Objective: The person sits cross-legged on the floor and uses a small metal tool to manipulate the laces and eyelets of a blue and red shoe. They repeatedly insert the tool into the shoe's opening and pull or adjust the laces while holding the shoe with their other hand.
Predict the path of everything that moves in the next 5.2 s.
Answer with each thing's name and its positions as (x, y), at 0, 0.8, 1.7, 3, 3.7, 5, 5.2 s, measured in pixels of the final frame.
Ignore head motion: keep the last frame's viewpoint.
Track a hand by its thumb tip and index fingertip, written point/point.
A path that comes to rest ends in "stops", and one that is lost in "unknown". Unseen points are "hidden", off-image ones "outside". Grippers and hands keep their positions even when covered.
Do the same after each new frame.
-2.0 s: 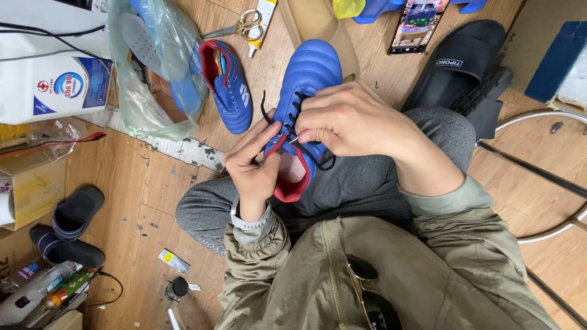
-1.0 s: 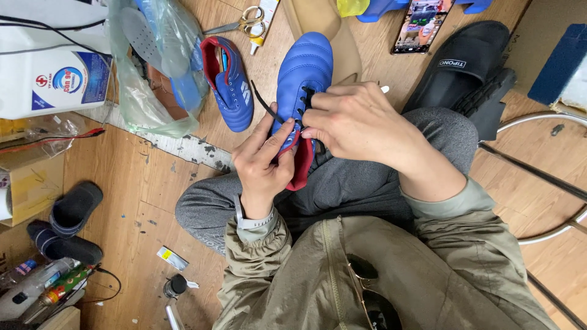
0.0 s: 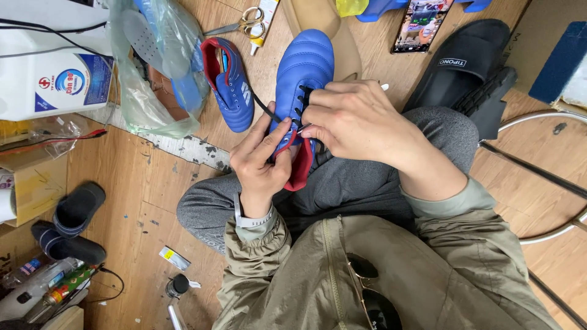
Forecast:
small metal tool: (305, 128) (307, 131) (300, 144) (300, 135) (301, 124) stops
right hand: (304, 129)/(320, 127) (308, 134)/(323, 129) (298, 146)/(316, 138) (302, 135)/(313, 134) (305, 122)/(319, 127) (310, 126)/(323, 128) (319, 123)/(325, 129)

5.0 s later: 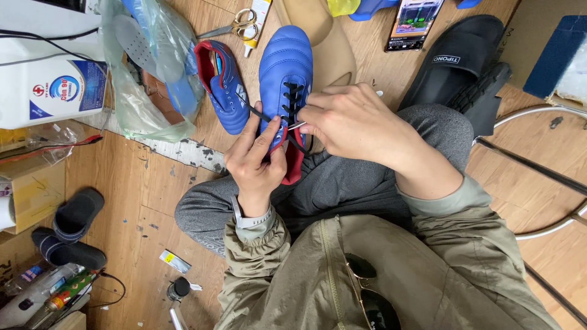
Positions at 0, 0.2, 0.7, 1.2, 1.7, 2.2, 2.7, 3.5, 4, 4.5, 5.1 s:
blue and red shoe with black laces: (286, 103) (285, 103) (280, 103) (280, 104) (283, 107) (285, 106) (292, 109) (290, 110) (292, 108) (297, 115) (295, 112)
small metal tool: (298, 125) (298, 125) (288, 126) (293, 119) (288, 126) (293, 126) (296, 129) (298, 128) (297, 130) (291, 141) (290, 144)
left hand: (273, 135)/(281, 119) (272, 137)/(281, 118) (264, 142)/(270, 117) (265, 139)/(267, 117) (268, 141)/(272, 116) (270, 141)/(277, 117) (272, 145)/(279, 121) (269, 141)/(271, 119) (271, 144)/(280, 121) (274, 144)/(276, 123) (271, 149)/(280, 125)
right hand: (304, 125)/(317, 126) (312, 122)/(318, 127) (306, 120)/(308, 129) (311, 114)/(317, 127) (311, 122)/(316, 132) (300, 121)/(301, 120) (299, 133)/(305, 127) (303, 132)/(315, 129) (299, 132)/(311, 130) (297, 140)/(301, 137) (299, 146)/(296, 137)

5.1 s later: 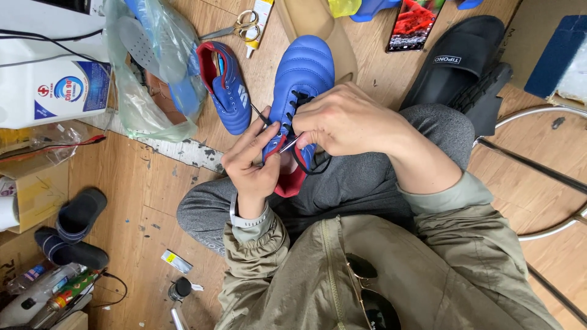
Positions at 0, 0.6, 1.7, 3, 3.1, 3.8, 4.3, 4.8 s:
blue and red shoe with black laces: (295, 112) (296, 115) (286, 110) (294, 112) (294, 112) (298, 118) (292, 128) (294, 131)
small metal tool: (291, 144) (290, 149) (307, 128) (297, 136) (297, 136) (294, 141) (287, 149) (291, 150)
right hand: (299, 146)/(296, 137) (302, 145)/(290, 140) (310, 129)/(333, 125) (302, 136)/(315, 131) (304, 135)/(319, 130) (294, 139)/(313, 136) (291, 144)/(302, 145) (292, 146)/(297, 145)

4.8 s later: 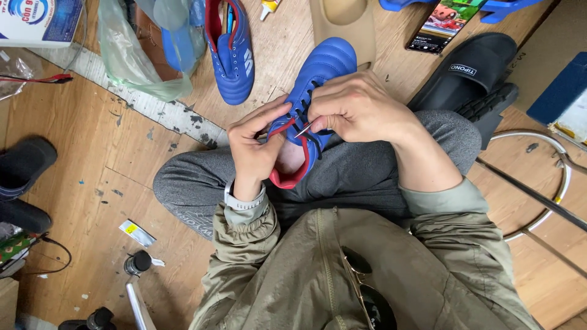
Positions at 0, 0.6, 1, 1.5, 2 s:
blue and red shoe with black laces: (308, 110) (308, 101) (313, 99) (318, 106) (321, 107)
small metal tool: (305, 129) (316, 121) (315, 119) (314, 128) (315, 129)
left hand: (281, 130)/(290, 107) (286, 125)/(297, 107) (286, 129)/(303, 110) (290, 133)/(305, 111) (293, 129)/(297, 99)
right hand: (308, 125)/(312, 125) (318, 118)/(336, 115) (312, 119)/(337, 119) (320, 124)/(326, 125) (319, 125)/(322, 124)

